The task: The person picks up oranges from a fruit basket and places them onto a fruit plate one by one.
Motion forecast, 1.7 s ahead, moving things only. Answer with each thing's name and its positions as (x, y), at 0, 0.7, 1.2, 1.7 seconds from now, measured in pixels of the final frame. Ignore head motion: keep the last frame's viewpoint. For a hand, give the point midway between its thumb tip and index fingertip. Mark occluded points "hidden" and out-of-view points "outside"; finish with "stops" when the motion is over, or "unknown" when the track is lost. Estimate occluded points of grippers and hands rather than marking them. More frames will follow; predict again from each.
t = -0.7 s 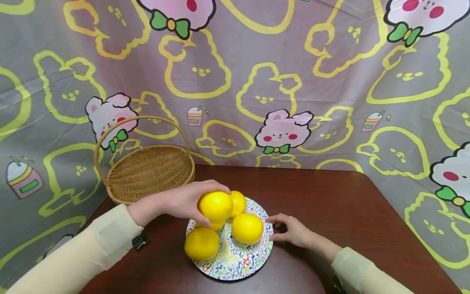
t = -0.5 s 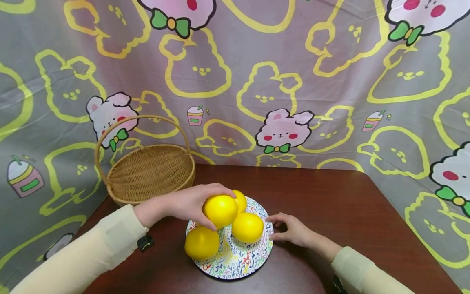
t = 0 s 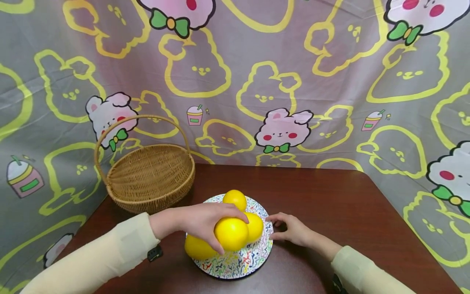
yellow orange: (231, 234) (235, 250) (235, 257) hidden
left hand: (236, 239) (239, 255) (239, 260) unknown

